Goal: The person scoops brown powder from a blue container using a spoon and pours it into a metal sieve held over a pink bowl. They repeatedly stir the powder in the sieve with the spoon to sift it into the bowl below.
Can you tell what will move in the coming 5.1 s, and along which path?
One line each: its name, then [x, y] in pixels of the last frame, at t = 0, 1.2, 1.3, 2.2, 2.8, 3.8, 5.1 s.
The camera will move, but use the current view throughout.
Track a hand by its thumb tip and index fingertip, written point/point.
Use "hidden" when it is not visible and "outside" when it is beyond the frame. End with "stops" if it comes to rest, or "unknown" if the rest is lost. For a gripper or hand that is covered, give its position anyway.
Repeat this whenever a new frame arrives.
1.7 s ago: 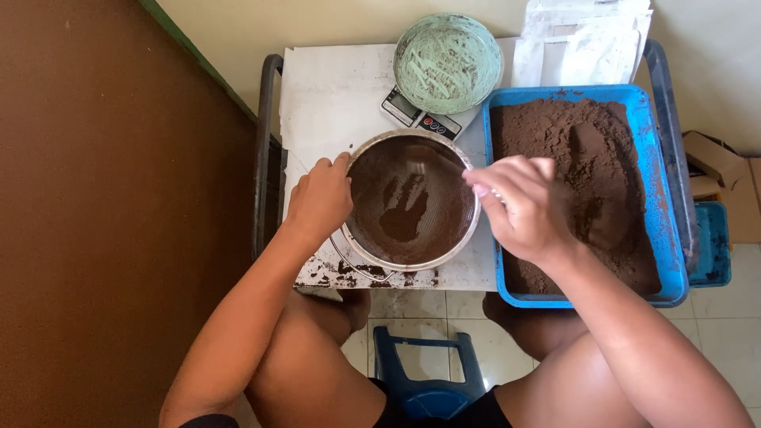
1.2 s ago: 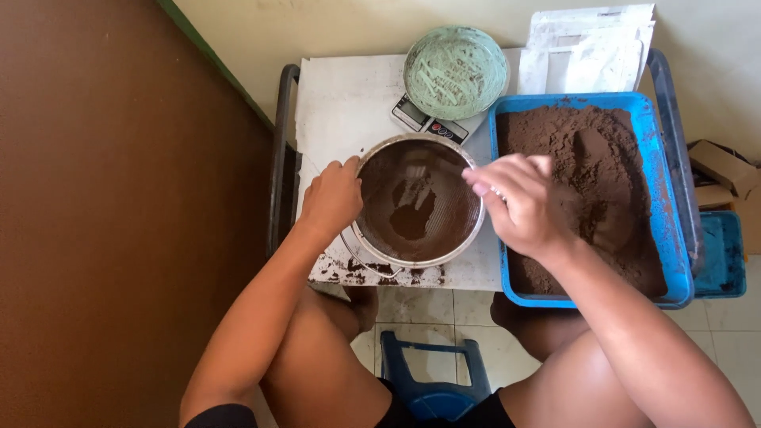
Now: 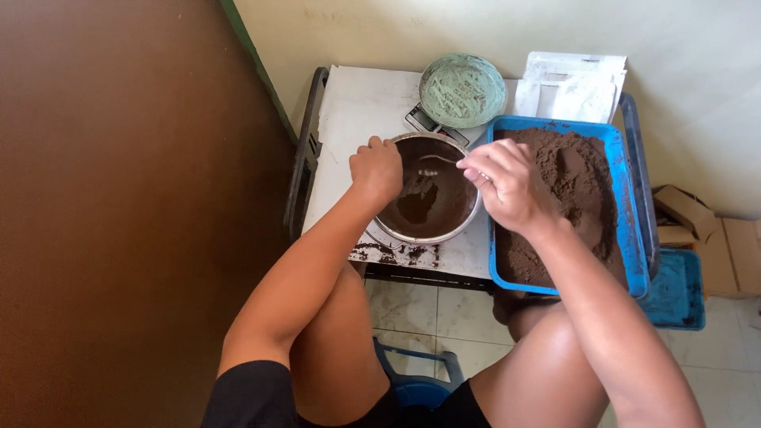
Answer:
metal spoon: [452, 162] [451, 159] [452, 152] [454, 159] [449, 179] [455, 144] [462, 138]
left hand: [391, 175]/[381, 151] [376, 174]/[378, 144] [375, 174]/[378, 145] stops
right hand: [465, 168]/[460, 167] [464, 169]/[459, 164] [465, 169]/[457, 161] [467, 173]/[463, 170] [470, 188]/[459, 188] [475, 156]/[466, 153] [483, 157]/[472, 153]

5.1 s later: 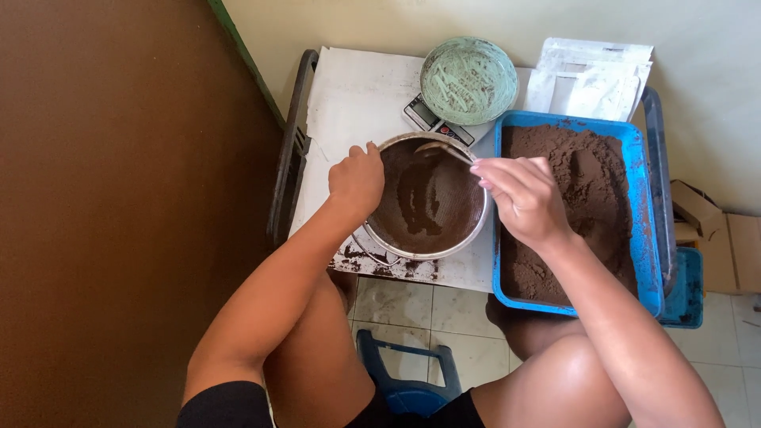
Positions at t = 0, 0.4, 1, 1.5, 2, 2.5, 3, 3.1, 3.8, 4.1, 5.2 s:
metal spoon: [460, 156] [455, 194] [447, 174] [489, 186] [472, 206] [455, 186] [454, 174] [458, 173] [460, 181] stops
left hand: [365, 176]/[366, 149] [365, 174]/[366, 148] [364, 176]/[366, 150] [390, 193]/[379, 155] [395, 209]/[382, 165] stops
right hand: [484, 179]/[471, 172] [490, 198]/[471, 199] [471, 183]/[458, 179] [501, 184]/[503, 185] [476, 202]/[484, 207] [462, 209]/[454, 199] [462, 206]/[453, 194] [464, 204]/[457, 191] [471, 201]/[461, 190] [476, 196]/[462, 190] [478, 195]/[470, 189]

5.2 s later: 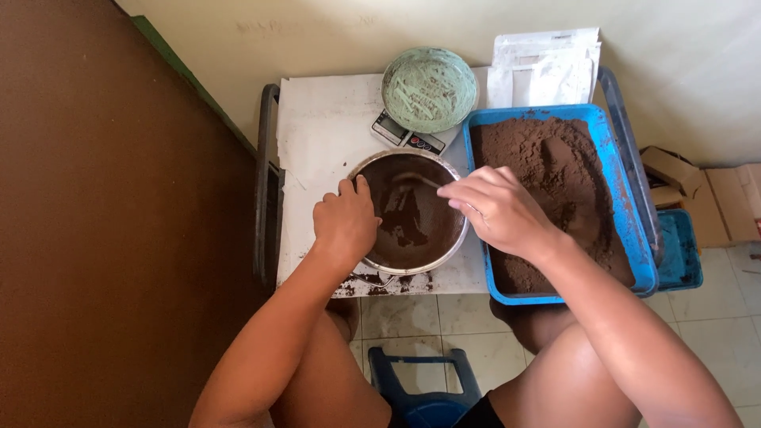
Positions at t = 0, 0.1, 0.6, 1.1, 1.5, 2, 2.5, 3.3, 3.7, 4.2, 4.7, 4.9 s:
metal spoon: [434, 187] [433, 204] [449, 220] [440, 171] [434, 215] [430, 199] [437, 178] [494, 127] [497, 142] [491, 148] [435, 175] [433, 178]
right hand: [451, 200]/[443, 196] [451, 208]/[442, 209] [477, 212]/[463, 220] [459, 187]/[448, 182] [455, 201]/[444, 209] [454, 193]/[442, 199] [461, 188]/[446, 186] [522, 149]/[504, 139] [523, 150]/[506, 149] [520, 155]/[501, 154] [452, 189]/[443, 184] [452, 189]/[440, 186]

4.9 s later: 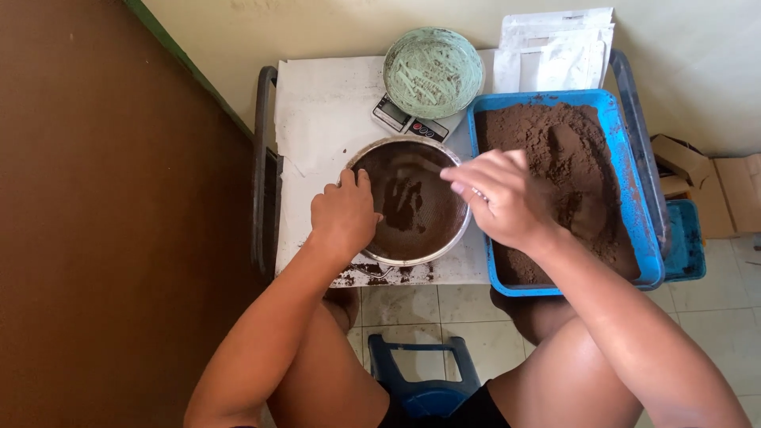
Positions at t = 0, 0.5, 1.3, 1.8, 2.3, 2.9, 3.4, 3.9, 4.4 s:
metal spoon: [435, 170] [420, 191] [430, 185] [444, 164] [434, 177] [445, 177] [452, 159] [435, 179] [441, 188]
right hand: [455, 182]/[442, 178] [441, 188]/[431, 187] [449, 185]/[436, 186] [462, 174]/[450, 173] [451, 190]/[442, 189] [471, 183]/[461, 180] [480, 176]/[465, 170] [458, 190]/[449, 187] [465, 196]/[454, 198]

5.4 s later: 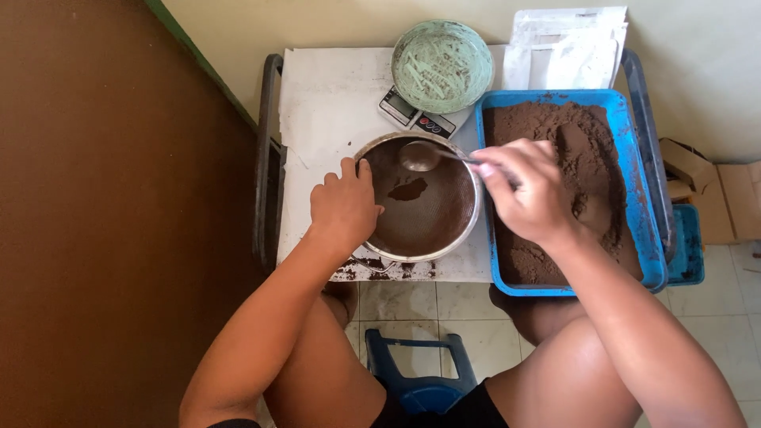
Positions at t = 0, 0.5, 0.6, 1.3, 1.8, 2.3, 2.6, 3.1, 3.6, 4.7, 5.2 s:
round metal mesh sieve: [415, 196] [411, 192] [412, 195] [414, 195] [404, 189] [407, 184] [410, 182] [403, 156] [393, 150] [386, 139] [386, 140]
metal spoon: [460, 158] [437, 163] [436, 171] [461, 155] [457, 155] [454, 158] [445, 159] [500, 143] [576, 115] [453, 177] [444, 213]
left hand: [377, 210]/[359, 165] [371, 204]/[350, 164] [368, 202]/[349, 162] [353, 174]/[344, 161] [342, 165]/[340, 150] [342, 156]/[341, 146] [344, 151]/[344, 144] [328, 145]/[328, 133] [317, 143]/[316, 130] [312, 136]/[314, 128] [311, 137]/[315, 130]
right hand: [483, 164]/[473, 155] [452, 172]/[443, 166] [449, 177]/[444, 176] [483, 160]/[471, 159] [479, 165]/[461, 159] [478, 170]/[461, 164] [460, 177]/[450, 170] [535, 176]/[523, 160] [629, 131]/[608, 119] [457, 186]/[455, 189] [455, 218]/[454, 220]

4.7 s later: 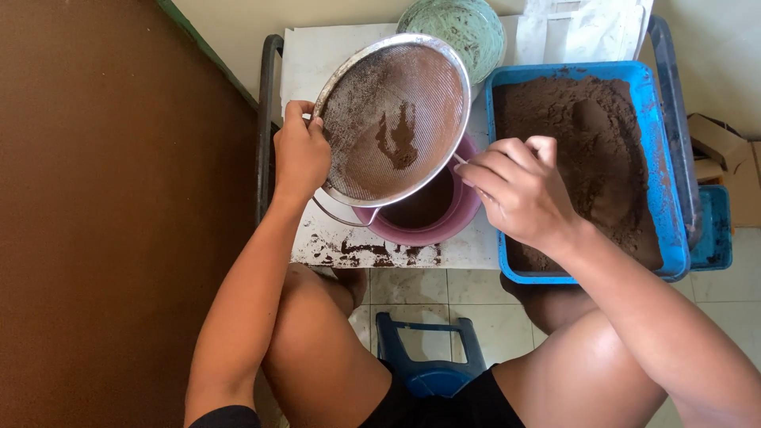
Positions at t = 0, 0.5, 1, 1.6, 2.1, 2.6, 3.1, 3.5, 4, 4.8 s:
round metal mesh sieve: [391, 121] [391, 121] [390, 119] [419, 153] [420, 162] [414, 173] [414, 166] [415, 165] [412, 155] [419, 145]
metal spoon: [460, 159] [450, 198] [473, 147] [599, 104] [478, 180] [466, 180] [465, 172] [472, 161] [571, 99] [529, 164]
left hand: [314, 118]/[317, 110] [313, 119]/[318, 112] [310, 117]/[314, 109] [340, 134]/[339, 112] [337, 144]/[335, 127] [344, 151]/[343, 139] [340, 138]/[340, 124] [340, 137]/[339, 122] [335, 140]/[334, 124] [338, 135]/[335, 117]
right hand: [464, 169]/[462, 172] [461, 202]/[460, 205] [488, 155]/[483, 158] [632, 143]/[630, 131] [498, 196]/[483, 194] [486, 197]/[477, 190] [493, 192]/[479, 179] [498, 194]/[483, 174] [614, 157]/[607, 134] [564, 177]/[538, 161]

